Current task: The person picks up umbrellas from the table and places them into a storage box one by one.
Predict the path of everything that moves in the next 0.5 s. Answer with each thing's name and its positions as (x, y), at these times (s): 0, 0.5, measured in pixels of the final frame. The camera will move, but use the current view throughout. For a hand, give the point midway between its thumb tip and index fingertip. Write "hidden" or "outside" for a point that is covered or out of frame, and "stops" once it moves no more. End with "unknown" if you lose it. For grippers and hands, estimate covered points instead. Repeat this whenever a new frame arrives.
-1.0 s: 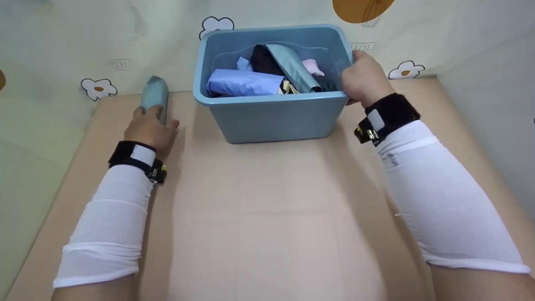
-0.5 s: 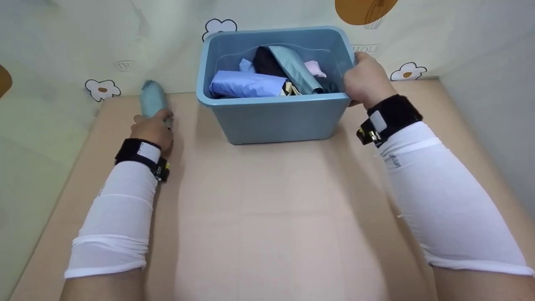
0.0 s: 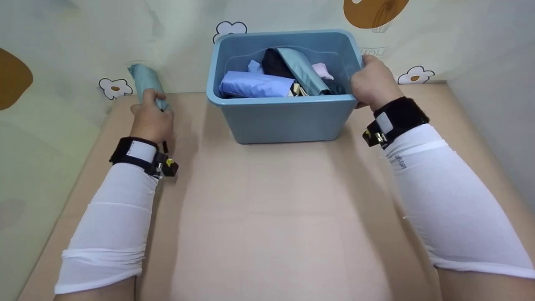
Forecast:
teal folded umbrella: (149, 89) (208, 43)
left hand: (164, 105) (213, 75)

